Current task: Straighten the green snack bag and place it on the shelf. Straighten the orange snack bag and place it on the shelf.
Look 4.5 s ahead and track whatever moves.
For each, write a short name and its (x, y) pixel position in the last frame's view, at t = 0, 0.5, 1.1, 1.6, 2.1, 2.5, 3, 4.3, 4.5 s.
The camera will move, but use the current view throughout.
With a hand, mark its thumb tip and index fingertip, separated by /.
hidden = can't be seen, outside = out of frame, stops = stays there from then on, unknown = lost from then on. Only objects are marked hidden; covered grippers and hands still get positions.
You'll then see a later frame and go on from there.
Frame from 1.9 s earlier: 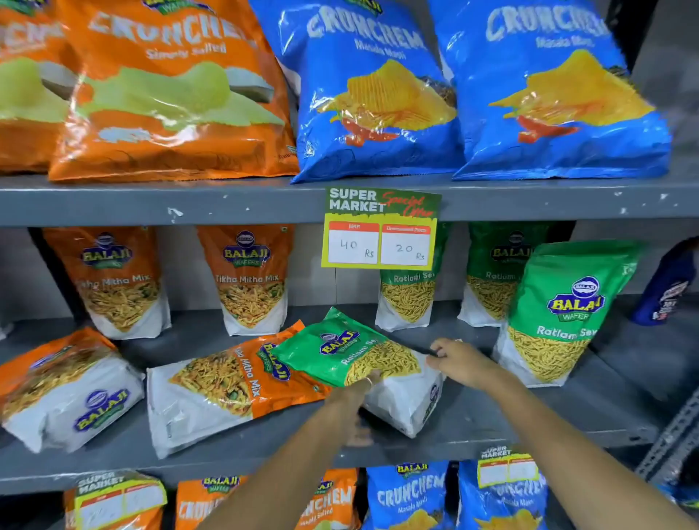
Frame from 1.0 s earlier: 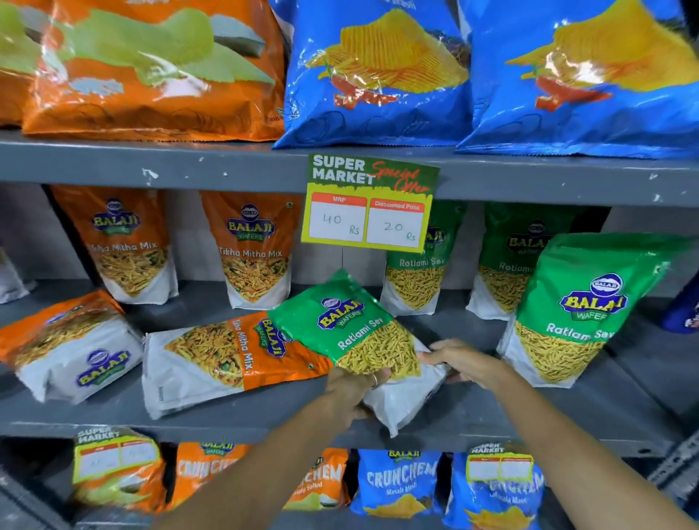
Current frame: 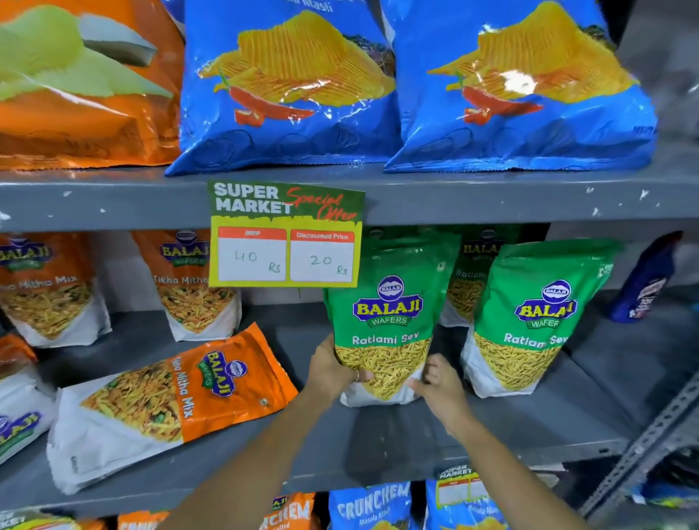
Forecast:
orange Tikha Mitha Mix bag: (173, 402) (173, 402) (195, 396) (200, 397) (184, 422) (192, 408) (173, 366) (161, 337) (161, 339)
orange Tikha Mitha Mix bag: (22, 399) (22, 399) (22, 399) (22, 399) (22, 399) (22, 399) (22, 399) outside (14, 392)
left hand: (371, 378)/(354, 343) (353, 385)/(332, 341) (177, 377)/(181, 344) (140, 374)/(140, 355) (127, 424)/(113, 415) (116, 463)/(127, 441) (115, 436)/(116, 403) outside outside
right hand: (409, 385)/(419, 375) (419, 377)/(436, 359) (284, 420)/(288, 406) (161, 433)/(179, 440) (165, 430)/(191, 440) (159, 461)/(185, 453) (157, 409)/(186, 383) (127, 428)/(119, 406) (77, 436)/(74, 412)

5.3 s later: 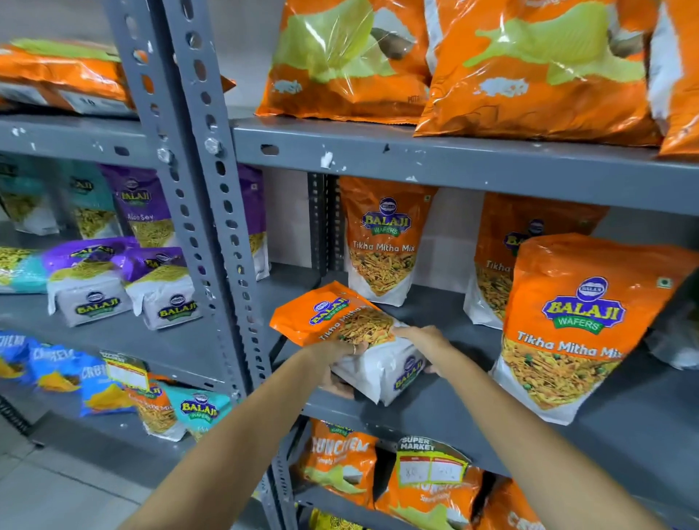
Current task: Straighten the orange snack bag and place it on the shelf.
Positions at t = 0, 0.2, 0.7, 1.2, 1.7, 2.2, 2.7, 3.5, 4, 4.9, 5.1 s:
orange Tikha Mitha Mix bag: (579, 326) (579, 326) (579, 326) (579, 326) (579, 326) (579, 326) (579, 326) (574, 322) (562, 324) (544, 321) (545, 320)
orange Tikha Mitha Mix bag: (355, 339) (353, 337) (360, 343) (400, 305) (401, 299) (400, 298) (369, 290) (362, 285) stops
left hand: (374, 349)/(347, 355) (373, 353)/(352, 357) (379, 380)/(366, 369) (389, 377)/(363, 334) (375, 275)/(364, 266) (374, 343)/(363, 335) (329, 345)/(331, 338) (412, 360)/(406, 359) (511, 387)/(484, 354) (494, 388)/(479, 362) (505, 390)/(481, 366)
right hand: (388, 328)/(405, 336) (389, 330)/(410, 336) (399, 372)/(409, 368) (409, 390)/(426, 359) (413, 363)/(427, 341) (421, 381)/(426, 353) (390, 365)/(395, 344) (538, 374)/(552, 368) (552, 391)/(568, 376) (537, 398)/(558, 379) (577, 399)/(587, 385)

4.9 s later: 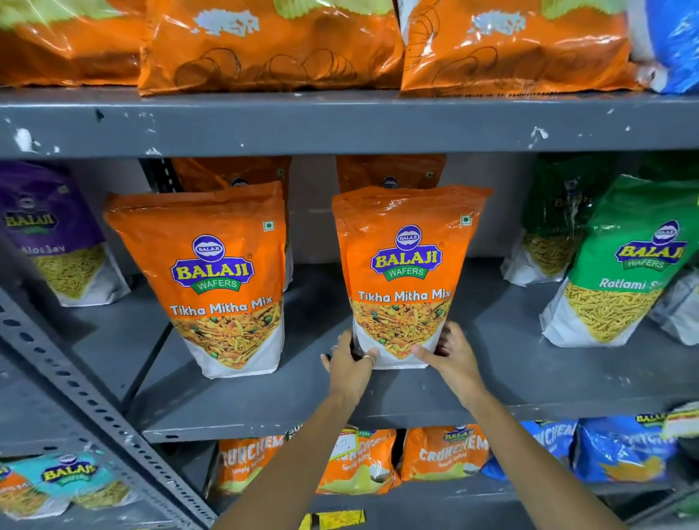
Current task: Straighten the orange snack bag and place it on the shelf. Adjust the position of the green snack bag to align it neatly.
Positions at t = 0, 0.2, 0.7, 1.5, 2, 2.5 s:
green Ratlami Sev snack bag: (625, 268) (625, 268) (625, 268) (641, 275) (641, 273) (675, 264)
orange Tikha Mitha Mix bag: (404, 275) (403, 275) (388, 280) stops
green Ratlami Sev snack bag: (679, 306) (679, 306) (679, 306) (679, 306) (679, 306) outside
left hand: (376, 349)/(361, 328) (381, 350)/(358, 332) (502, 348)/(500, 330) (590, 345)/(552, 332) (610, 346)/(559, 314) (662, 321)/(579, 292)
right hand: (411, 348)/(428, 324) (443, 338)/(450, 323) (621, 328)/(642, 324) (631, 331)/(627, 327) (656, 332)/(662, 317) (690, 321)/outside

